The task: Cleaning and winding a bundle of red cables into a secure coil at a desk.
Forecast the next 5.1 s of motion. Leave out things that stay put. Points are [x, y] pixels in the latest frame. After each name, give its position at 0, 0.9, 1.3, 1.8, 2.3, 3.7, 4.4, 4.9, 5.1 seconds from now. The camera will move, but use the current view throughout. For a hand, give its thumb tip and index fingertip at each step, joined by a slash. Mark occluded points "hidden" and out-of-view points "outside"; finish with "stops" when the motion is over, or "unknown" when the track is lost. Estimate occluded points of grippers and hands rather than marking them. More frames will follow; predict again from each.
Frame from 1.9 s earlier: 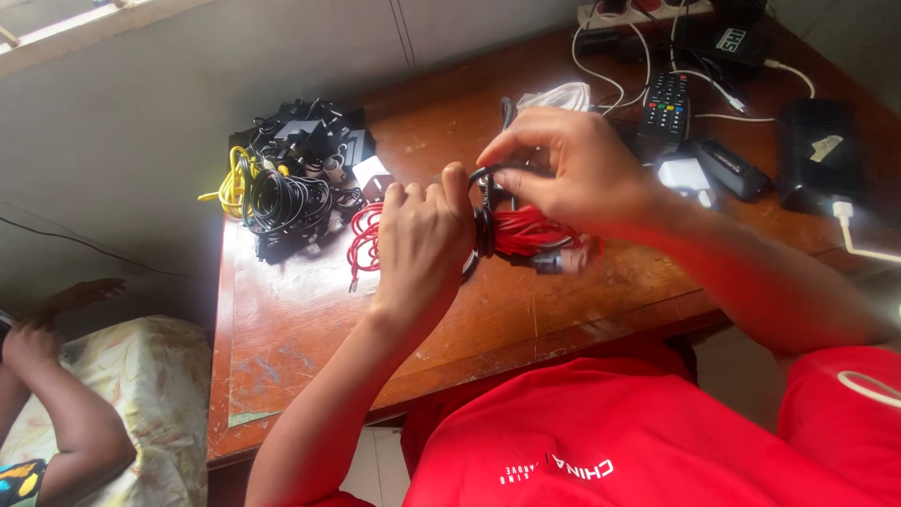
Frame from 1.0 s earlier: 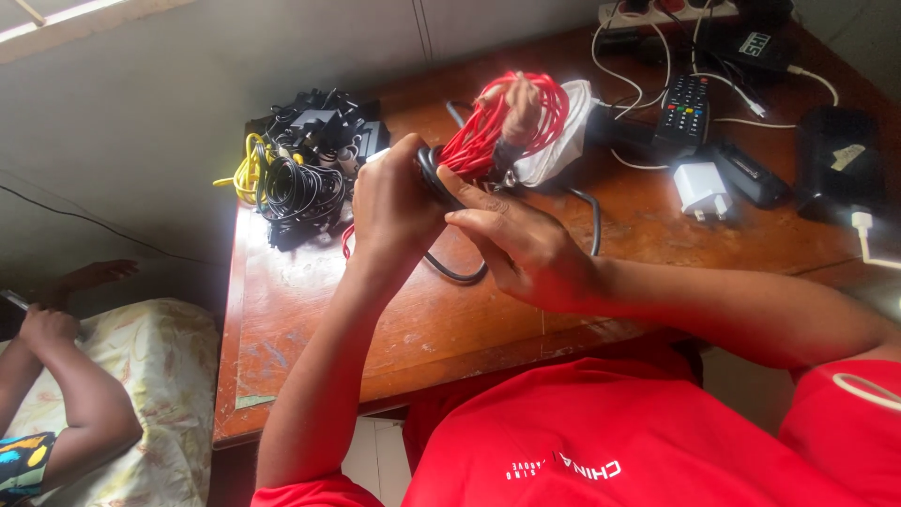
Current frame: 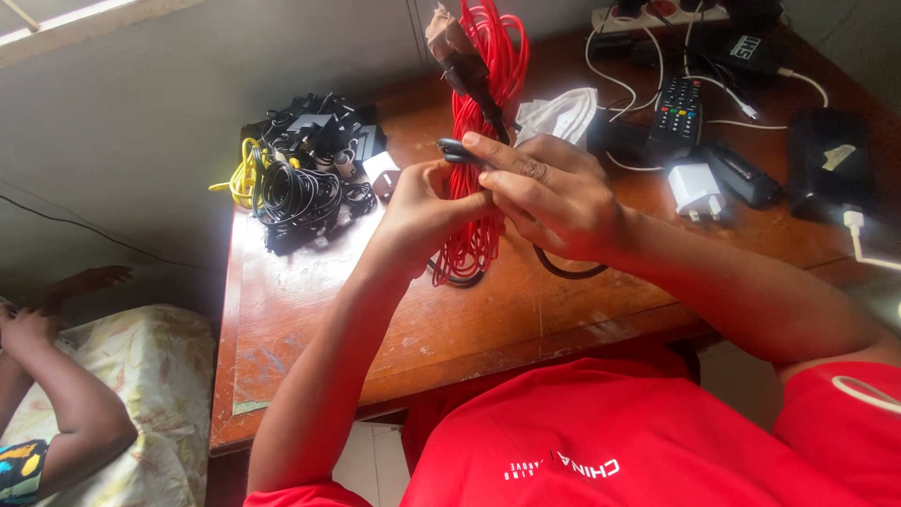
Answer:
red cable bundle: [476, 141] [466, 127] [464, 133] [425, 127] [548, 258] [467, 123] [497, 189] [522, 250] [507, 232]
black power cord: [472, 155] [456, 165] [467, 161] [471, 156] [518, 222] [468, 217] [453, 196] [487, 202] [477, 187]
left hand: [490, 195]/[490, 179] [455, 189]/[457, 161] [469, 195]/[475, 168] [438, 165]/[444, 171] [491, 301]/[495, 272] [439, 162]/[414, 164] [452, 231]/[465, 197] [453, 241]/[448, 244] [451, 229]/[442, 235]
right hand: [496, 187]/[495, 170] [492, 210]/[487, 219] [530, 185]/[516, 187] [525, 154]/[540, 139] [545, 189]/[544, 177] [475, 241]/[451, 193] [502, 197]/[509, 200] [519, 185]/[510, 169] [509, 183]/[492, 169]

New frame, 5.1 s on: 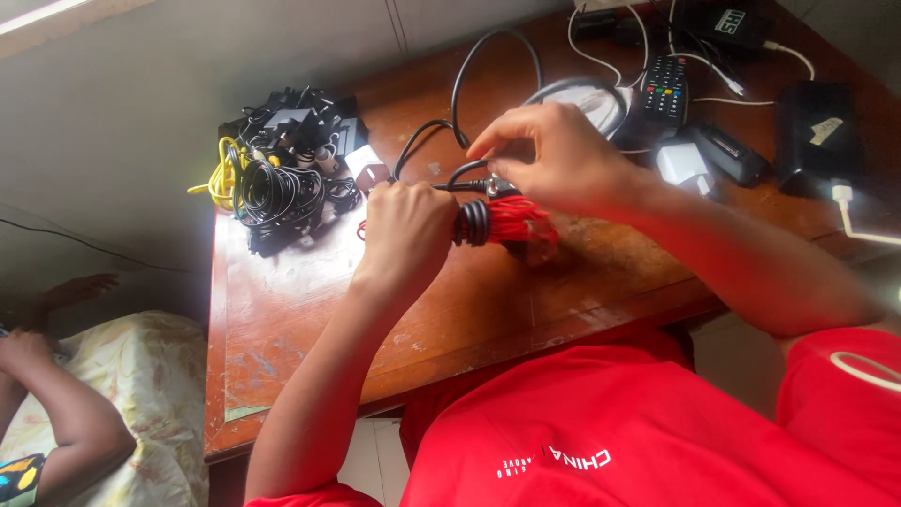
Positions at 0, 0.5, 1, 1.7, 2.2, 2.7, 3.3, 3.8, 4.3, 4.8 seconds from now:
red cable bundle: [496, 220] [451, 140] [446, 116] [434, 107] [436, 100] [434, 106] [460, 132] [452, 124] [451, 124] [411, 94]
black power cord: [462, 175] [442, 182] [426, 182] [425, 141] [440, 128] [438, 131] [510, 193] [517, 194] [516, 197] [482, 201]
left hand: [439, 220]/[430, 225] [417, 177]/[388, 189] [412, 146]/[385, 132] [422, 175]/[385, 145] [441, 152]/[415, 134] [442, 150]/[412, 142] [453, 178]/[414, 156] [442, 175]/[400, 148] [444, 175]/[400, 147] [413, 143]/[382, 115]
right hand: [495, 169]/[477, 155] [467, 203]/[439, 167] [448, 211]/[418, 172] [487, 178]/[445, 156] [471, 158]/[456, 140] [467, 148]/[456, 127] [509, 85]/[506, 69] [521, 54]/[515, 48] [531, 60]/[522, 51] [498, 160]/[499, 149]

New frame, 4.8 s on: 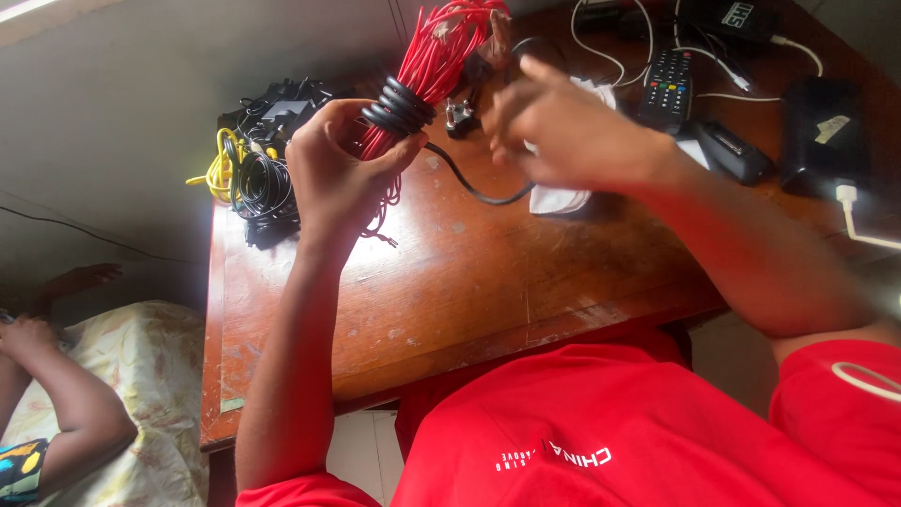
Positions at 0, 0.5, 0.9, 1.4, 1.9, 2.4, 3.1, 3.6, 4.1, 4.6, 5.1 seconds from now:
red cable bundle: [415, 87] [377, 72] [456, 110] [562, 246] [526, 212] [466, 186] [392, 69] [430, 75] [451, 89] [473, 104] [527, 204]
black power cord: [486, 197] [461, 198] [470, 158] [507, 165] [485, 154] [485, 149] [431, 157] [442, 176] [473, 145] [483, 162] [495, 174]
left hand: [416, 137]/[385, 108] [391, 122]/[365, 91] [436, 177]/[420, 116] [517, 269]/[517, 214] [484, 232]/[489, 193] [484, 197]/[445, 154] [381, 112]/[336, 83] [427, 134]/[385, 79] [440, 151]/[429, 100] [459, 179]/[462, 142] [467, 230]/[469, 207]
right hand: [503, 155]/[504, 144] [472, 212]/[481, 184] [493, 166]/[479, 172] [521, 110]/[500, 114] [506, 153]/[496, 145] [500, 155]/[492, 144] [459, 169]/[461, 192] [488, 165]/[494, 182] [524, 139]/[521, 141] [506, 150]/[484, 103] [502, 166]/[496, 147]

